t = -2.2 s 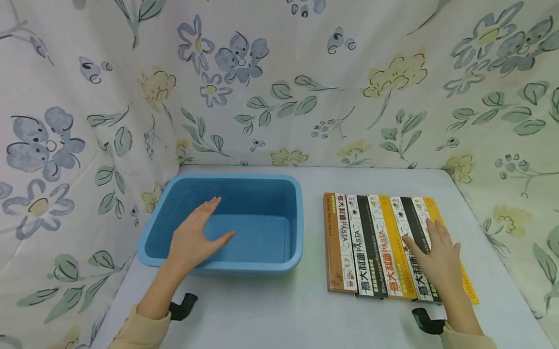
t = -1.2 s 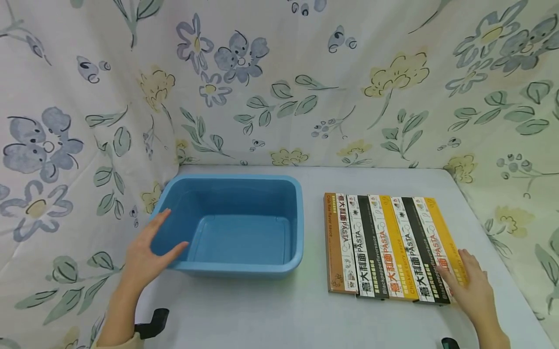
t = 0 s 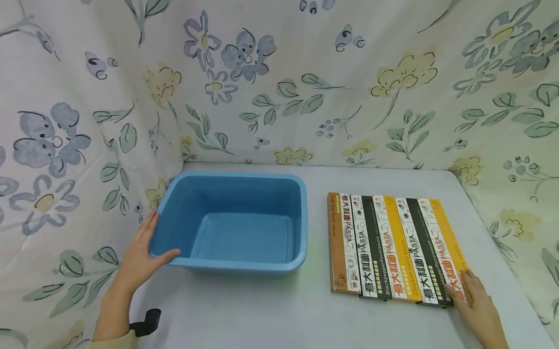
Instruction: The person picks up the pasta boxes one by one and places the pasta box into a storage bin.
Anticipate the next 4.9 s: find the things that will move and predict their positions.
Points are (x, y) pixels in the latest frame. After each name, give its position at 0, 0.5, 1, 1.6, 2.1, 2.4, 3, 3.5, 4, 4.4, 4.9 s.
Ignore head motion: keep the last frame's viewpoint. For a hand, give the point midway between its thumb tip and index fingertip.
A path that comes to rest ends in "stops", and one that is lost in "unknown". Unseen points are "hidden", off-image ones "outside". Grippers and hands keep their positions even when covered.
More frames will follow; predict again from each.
yellow and white pasta box: (447, 246) (448, 246) (448, 245) (450, 245) (455, 245) (457, 241) (452, 234) (437, 225) (409, 224) (392, 223) (375, 218)
right hand: (460, 278) (470, 278) (467, 279) (469, 280) (475, 280) (480, 277) (477, 269) (465, 258) (439, 255) (422, 254) (406, 250)

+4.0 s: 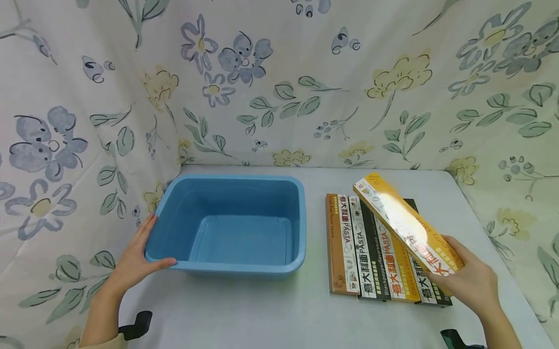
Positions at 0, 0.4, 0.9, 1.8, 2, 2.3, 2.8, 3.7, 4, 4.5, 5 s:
yellow and white pasta box: (407, 224) (390, 223) (373, 218) (330, 209) (313, 211) (287, 213) (257, 221) (235, 241) (228, 242) (224, 245) (238, 251)
right hand: (437, 255) (420, 254) (405, 250) (363, 238) (348, 237) (324, 234) (290, 230) (250, 240) (239, 242) (234, 248) (246, 261)

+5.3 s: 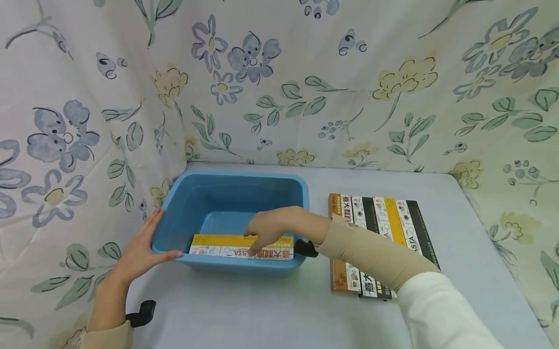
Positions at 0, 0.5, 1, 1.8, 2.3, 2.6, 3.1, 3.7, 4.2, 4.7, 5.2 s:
right hand: (244, 248) (261, 228) (308, 219) (356, 229) (414, 241) (440, 258) (442, 278) (441, 282) (439, 280) (445, 276) (452, 277)

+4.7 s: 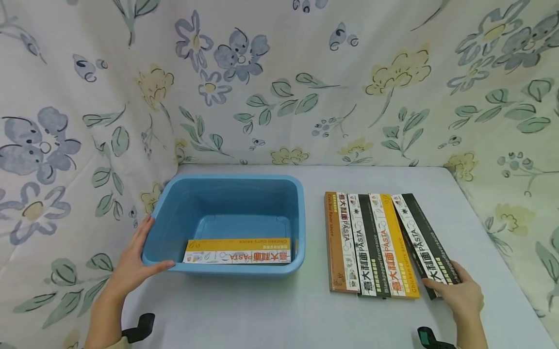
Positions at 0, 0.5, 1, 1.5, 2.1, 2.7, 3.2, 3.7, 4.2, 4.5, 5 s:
black and white pasta box: (425, 240) (428, 240) (435, 236) (429, 229) (422, 225) (407, 219) (387, 212) (363, 207) (331, 205) (316, 205) (296, 204)
right hand: (443, 272) (450, 272) (456, 269) (455, 264) (448, 259) (436, 252) (418, 244) (398, 237) (369, 229) (355, 225) (333, 219)

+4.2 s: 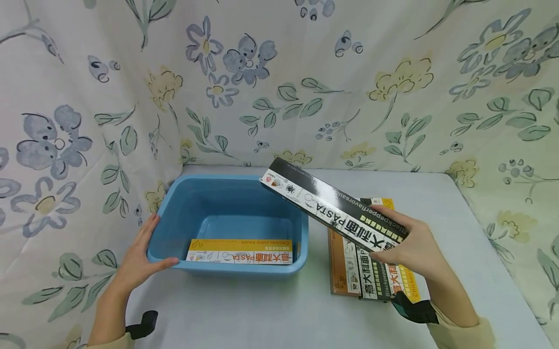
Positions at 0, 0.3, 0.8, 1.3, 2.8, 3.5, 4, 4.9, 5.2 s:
black and white pasta box: (335, 206) (320, 205) (300, 204) (275, 210) (248, 214) (244, 227) stops
right hand: (372, 230) (358, 226) (336, 221) (311, 222) (258, 208) (248, 211) (258, 189) (321, 205) (335, 214)

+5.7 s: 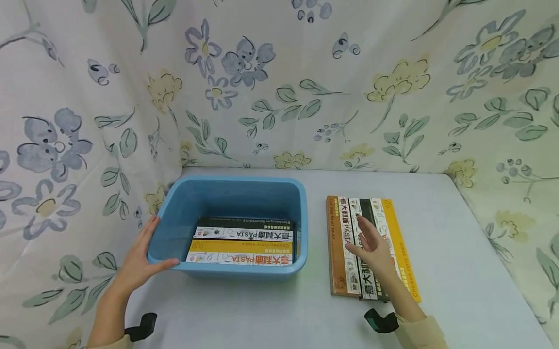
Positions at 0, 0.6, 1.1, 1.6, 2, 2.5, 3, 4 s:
yellow and white pasta box: (394, 248) (394, 248) (394, 248) (394, 248) (396, 241) (392, 237) (393, 234) (389, 219)
right hand: (353, 232) (388, 243) (403, 259) (403, 272) (409, 273) (404, 269) (404, 267) (409, 254)

